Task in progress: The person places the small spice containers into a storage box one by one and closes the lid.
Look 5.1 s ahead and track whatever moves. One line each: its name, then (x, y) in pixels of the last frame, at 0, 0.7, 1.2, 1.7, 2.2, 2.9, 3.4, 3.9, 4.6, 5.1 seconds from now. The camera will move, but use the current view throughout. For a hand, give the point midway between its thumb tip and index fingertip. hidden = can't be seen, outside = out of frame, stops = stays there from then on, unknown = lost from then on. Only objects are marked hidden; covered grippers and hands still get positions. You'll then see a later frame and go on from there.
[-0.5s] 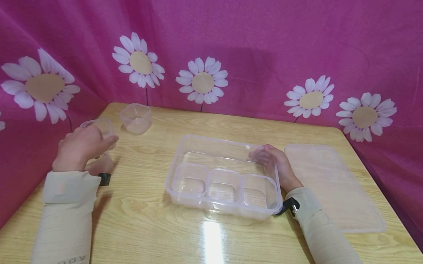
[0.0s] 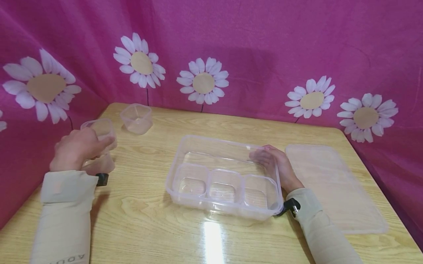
small clear plastic container: (97, 161) (102, 160) (108, 160) (120, 158) (127, 155) (141, 150) (154, 140) (167, 126) (204, 128) (231, 138)
left hand: (112, 142) (122, 158) (122, 163) (135, 160) unknown

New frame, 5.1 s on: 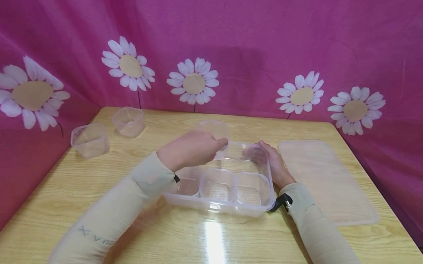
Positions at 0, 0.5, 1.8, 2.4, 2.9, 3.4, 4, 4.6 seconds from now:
small clear plastic container: (211, 137) (231, 143) (249, 159) (251, 161) stops
left hand: (218, 150) (235, 155) (257, 171) (257, 177) (257, 177) (254, 178) (256, 177) (252, 173)

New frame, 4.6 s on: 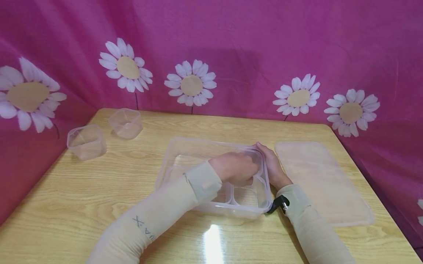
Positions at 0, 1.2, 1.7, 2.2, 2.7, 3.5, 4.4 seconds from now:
left hand: (250, 175) (204, 132) (179, 127) (161, 128) (147, 122) (122, 122) (112, 128)

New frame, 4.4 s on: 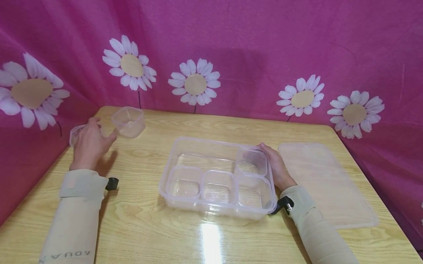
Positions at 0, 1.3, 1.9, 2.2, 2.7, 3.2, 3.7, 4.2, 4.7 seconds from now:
small clear plastic container: (81, 139) (85, 139) (84, 139) (85, 139) (87, 139) (96, 137) (108, 137) (119, 137) (130, 139)
left hand: (115, 126) (108, 139) (109, 139) (109, 139) (111, 140) (118, 138) (128, 137) (137, 141) (147, 144)

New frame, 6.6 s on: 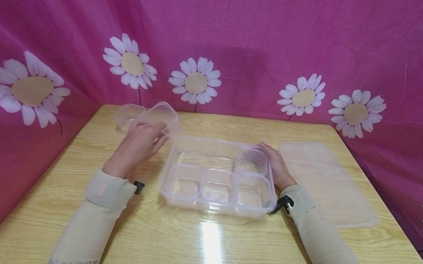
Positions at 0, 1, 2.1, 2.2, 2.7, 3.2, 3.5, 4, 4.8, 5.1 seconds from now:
small clear plastic container: (161, 122) (184, 130) (204, 150) (204, 150) (211, 152) (218, 156) (220, 156) stops
left hand: (172, 136) (189, 146) (203, 164) (203, 165) (205, 165) (217, 169) (217, 171) (222, 174) stops

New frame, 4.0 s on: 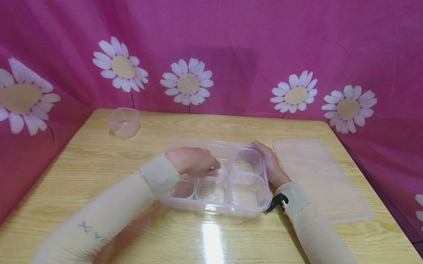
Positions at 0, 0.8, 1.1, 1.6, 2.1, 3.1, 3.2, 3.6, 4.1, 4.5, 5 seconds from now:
left hand: (215, 174) (214, 175) (215, 175) (217, 174) (218, 163) (176, 112) (169, 109) (139, 106) (131, 118) (135, 118) (132, 120)

